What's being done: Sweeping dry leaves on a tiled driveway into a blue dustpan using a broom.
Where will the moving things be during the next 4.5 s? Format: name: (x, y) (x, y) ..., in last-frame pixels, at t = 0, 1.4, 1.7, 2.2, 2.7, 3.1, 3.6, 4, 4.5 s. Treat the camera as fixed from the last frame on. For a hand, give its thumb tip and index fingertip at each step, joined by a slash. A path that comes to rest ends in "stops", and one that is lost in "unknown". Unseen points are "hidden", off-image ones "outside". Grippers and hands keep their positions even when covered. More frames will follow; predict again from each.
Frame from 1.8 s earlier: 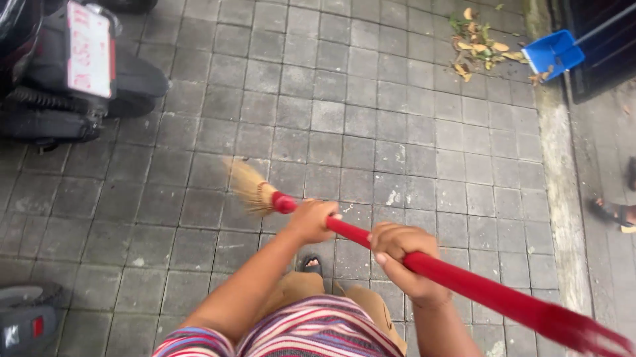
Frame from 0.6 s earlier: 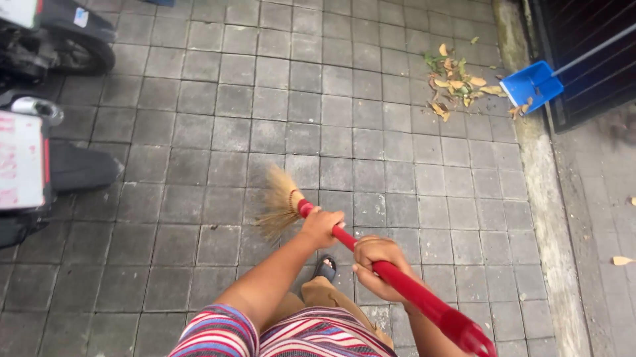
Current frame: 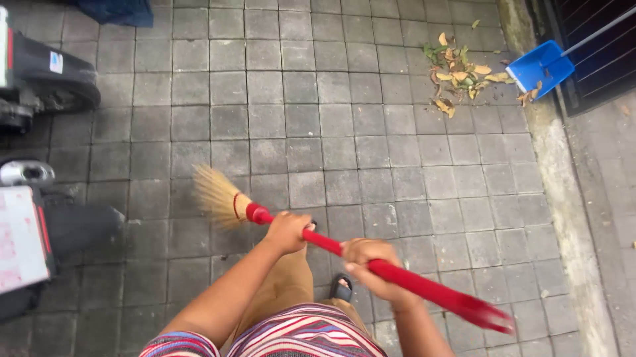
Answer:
straw broom with red handle: (313, 238) outside (304, 291) (312, 346) outside outside outside outside outside
left hand: (306, 233)/(303, 233) outside (299, 276)/(302, 273) (307, 321)/(311, 322) outside outside outside outside outside
right hand: (344, 264)/(365, 277) outside (290, 320)/(273, 320) outside outside outside outside outside outside

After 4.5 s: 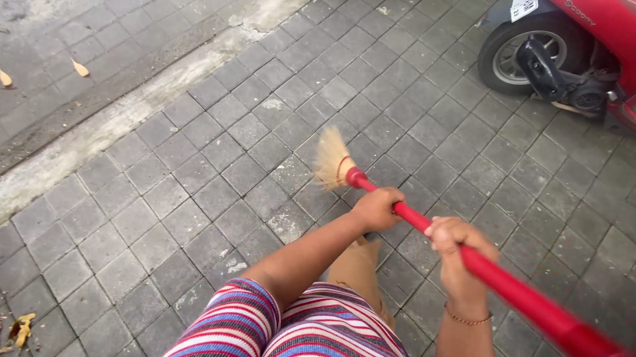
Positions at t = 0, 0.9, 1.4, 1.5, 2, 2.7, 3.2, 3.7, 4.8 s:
straw broom with red handle: (407, 213) (419, 126) (416, 114) (394, 119) (436, 48) (333, 73) outside (348, 6) outside
left hand: (401, 219)/(398, 210) (411, 144)/(405, 144) (407, 138)/(403, 138) (384, 143)/(382, 143) (423, 77)/(421, 79) (325, 100)/(323, 105) (396, 10)/(397, 9) (343, 33)/(340, 39) (299, 15)/(299, 20)
right hand: (435, 228)/(436, 249) (468, 98)/(475, 104) (441, 85)/(453, 96) (418, 90)/(429, 98) (467, 11)/(475, 20) (355, 33)/(362, 39) outside outside outside

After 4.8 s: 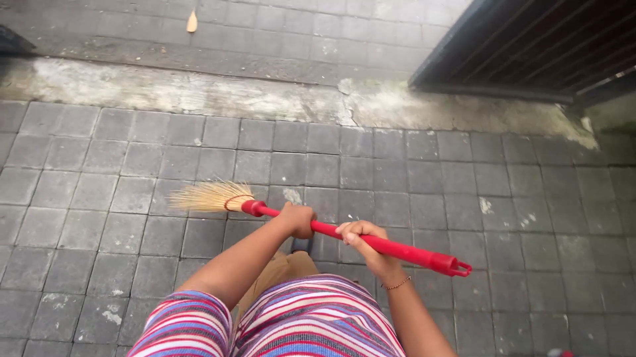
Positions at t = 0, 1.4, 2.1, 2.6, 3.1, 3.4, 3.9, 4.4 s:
straw broom with red handle: (320, 227) (313, 96) (165, 94) (175, 54) (91, 60) (29, 54) (41, 73) outside
left hand: (309, 231)/(310, 230) (313, 114)/(312, 117) (171, 115)/(174, 116) (200, 77)/(203, 81) (116, 88)/(117, 87) (58, 81)/(59, 87) (75, 100)/(76, 97) outside
right hand: (347, 233)/(351, 246) (330, 77)/(325, 77) (164, 77)/(172, 81) (144, 30)/(160, 38) (75, 23)/(88, 25) outside outside outside

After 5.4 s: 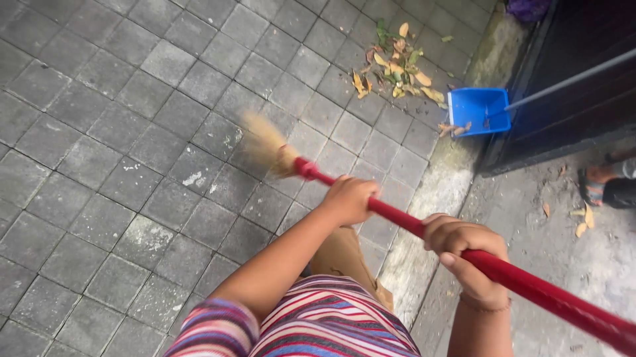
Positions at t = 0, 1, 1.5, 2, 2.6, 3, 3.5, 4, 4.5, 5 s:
straw broom with red handle: (379, 207) (438, 85) (362, 46) outside outside outside outside outside outside outside
left hand: (371, 207)/(371, 204) (427, 117)/(421, 109) (354, 73)/(345, 72) (408, 55)/(407, 52) (361, 27)/(351, 27) (448, 26)/(436, 32) (436, 20)/(433, 16) (487, 45)/(491, 43) outside (469, 5)/outside
right hand: (442, 256)/(454, 268) (496, 72)/(497, 91) (425, 3)/(430, 17) outside outside outside outside outside outside outside

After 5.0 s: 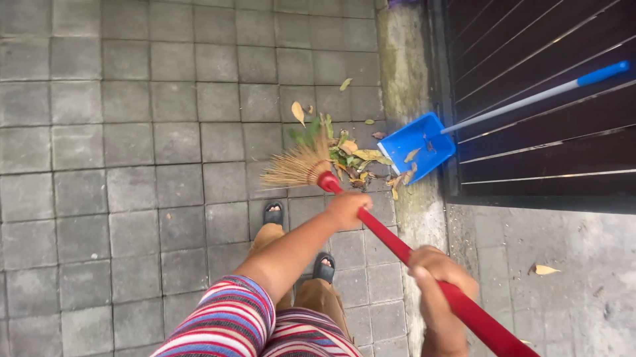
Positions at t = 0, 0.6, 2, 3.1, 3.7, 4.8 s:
straw broom with red handle: (369, 220) (177, 107) outside outside outside outside
left hand: (359, 216)/(364, 215) (201, 124)/(201, 101) outside outside outside outside
right hand: (414, 268)/(418, 287) (205, 109)/(205, 117) outside (40, 107)/(56, 108) outside outside

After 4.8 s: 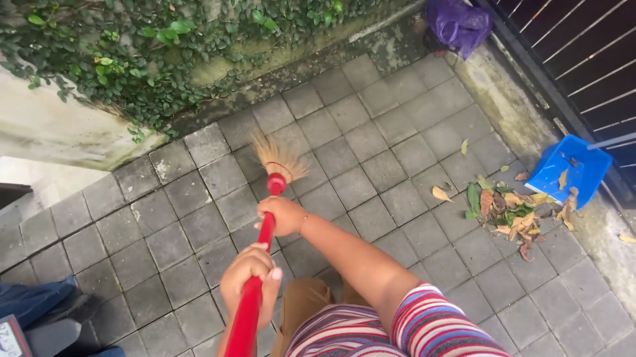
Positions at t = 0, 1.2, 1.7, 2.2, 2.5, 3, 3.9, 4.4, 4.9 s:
straw broom with red handle: (267, 228) (267, 127) (322, 87) (279, 29) (373, 54) outside outside outside outside
left hand: (277, 266)/(266, 287) (137, 100)/(200, 133) (250, 14)/(250, 57) outside outside/(327, 1) outside outside outside outside
right hand: (256, 228)/(269, 219) (273, 155)/(282, 155) (331, 119)/(342, 124) (273, 70)/(287, 73) (366, 93)/(375, 100) (347, 16)/(356, 17) outside (460, 37)/(462, 41) (511, 7)/(515, 10)

